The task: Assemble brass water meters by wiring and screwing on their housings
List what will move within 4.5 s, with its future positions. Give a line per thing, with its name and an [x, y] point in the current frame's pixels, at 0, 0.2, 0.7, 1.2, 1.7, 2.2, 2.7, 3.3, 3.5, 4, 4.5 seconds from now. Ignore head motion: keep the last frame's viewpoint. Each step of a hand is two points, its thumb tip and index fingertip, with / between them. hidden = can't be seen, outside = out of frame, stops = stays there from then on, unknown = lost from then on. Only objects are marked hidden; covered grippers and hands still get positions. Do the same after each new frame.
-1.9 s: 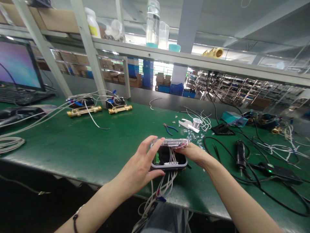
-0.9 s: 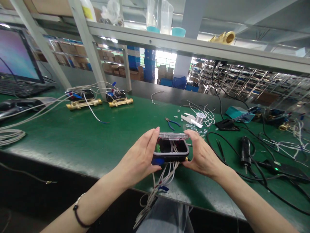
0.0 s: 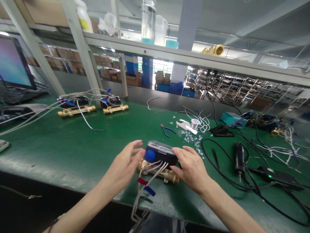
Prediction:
brass water meter with black housing: [160, 162] [158, 168] [146, 180] [149, 189] [143, 188] [146, 187] [145, 186] [146, 188] [147, 189] [146, 180] [147, 176]
left hand: [144, 154]/[145, 148] [150, 160]/[148, 170] [166, 162]/[146, 170] [146, 185]/[149, 173] [133, 166]/[133, 177] [134, 161]/[137, 168] [132, 162]/[136, 170] [134, 162]/[137, 169] [134, 162]/[137, 168] [138, 163]/[136, 177] [153, 137]/[150, 134]
right hand: [174, 164]/[171, 151] [164, 171]/[167, 159] [151, 184]/[157, 171] [154, 157]/[152, 164] [149, 157]/[150, 167] [147, 156]/[147, 164] [146, 156]/[148, 166] [145, 155]/[147, 165] [145, 154]/[148, 165] [169, 146]/[171, 140] [167, 171]/[159, 178]

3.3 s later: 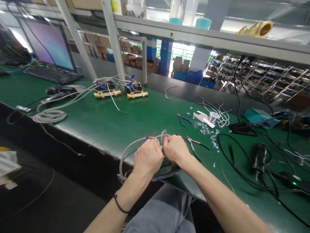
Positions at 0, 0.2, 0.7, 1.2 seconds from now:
brass water meter with black housing: [165, 164] [166, 165] [168, 157] [165, 155]
left hand: [156, 142]/[157, 148] [156, 141]/[157, 147] [162, 142]/[159, 153] [173, 123]/[169, 121]
right hand: [165, 138]/[165, 146] [165, 137]/[166, 147] [187, 133]/[189, 129] [183, 155]/[175, 159]

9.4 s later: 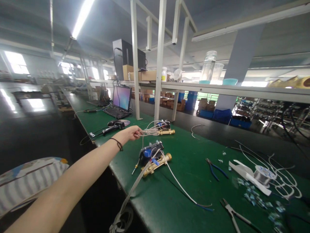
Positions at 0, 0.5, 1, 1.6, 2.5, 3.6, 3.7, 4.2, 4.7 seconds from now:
brass water meter with black housing: [154, 158] [154, 158] [165, 173] outside outside outside outside outside outside
green-handled cutting pliers: [233, 214] [233, 214] [233, 214] [244, 214] outside outside outside outside outside
left hand: [147, 127]/[147, 128] [146, 136]/[145, 137] [165, 168]/[169, 164] outside/[220, 219] outside [225, 198]/[223, 195] [214, 187]/[212, 184] [216, 214]/[212, 209] [215, 211]/[212, 210]

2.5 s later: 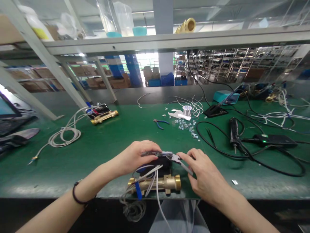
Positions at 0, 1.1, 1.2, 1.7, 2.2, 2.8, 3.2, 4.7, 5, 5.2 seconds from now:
brass water meter with black housing: [156, 172] [154, 172] [154, 172] [151, 173] [149, 174] [148, 174] [153, 173] hidden hidden hidden
green-handled cutting pliers: [180, 162] [175, 161] [175, 162] [163, 163] [159, 164] [159, 162] [177, 163] hidden hidden hidden
left hand: [157, 158]/[163, 155] [150, 141]/[152, 139] [143, 138]/[143, 137] [148, 154]/[148, 153] [146, 153]/[148, 153] [146, 150]/[146, 151] [155, 127]/[156, 130] unknown
right hand: [191, 172]/[177, 157] [185, 172]/[178, 161] [183, 171]/[178, 161] [174, 173]/[169, 163] [167, 169]/[165, 165] [169, 172]/[165, 167] [186, 176]/[180, 168] unknown

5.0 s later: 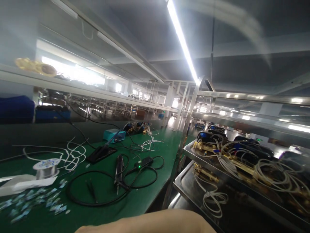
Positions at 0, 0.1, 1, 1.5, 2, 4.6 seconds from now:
black tweezers: [91, 190] [91, 190] [91, 190] [91, 190] [91, 190] outside

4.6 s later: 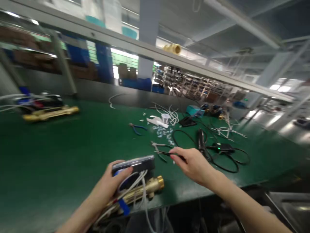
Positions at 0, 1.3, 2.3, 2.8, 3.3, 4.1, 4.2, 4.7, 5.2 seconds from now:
black tweezers: [166, 153] hidden [144, 164] [141, 164] [140, 170] [150, 160] [150, 160] [149, 164] [140, 165]

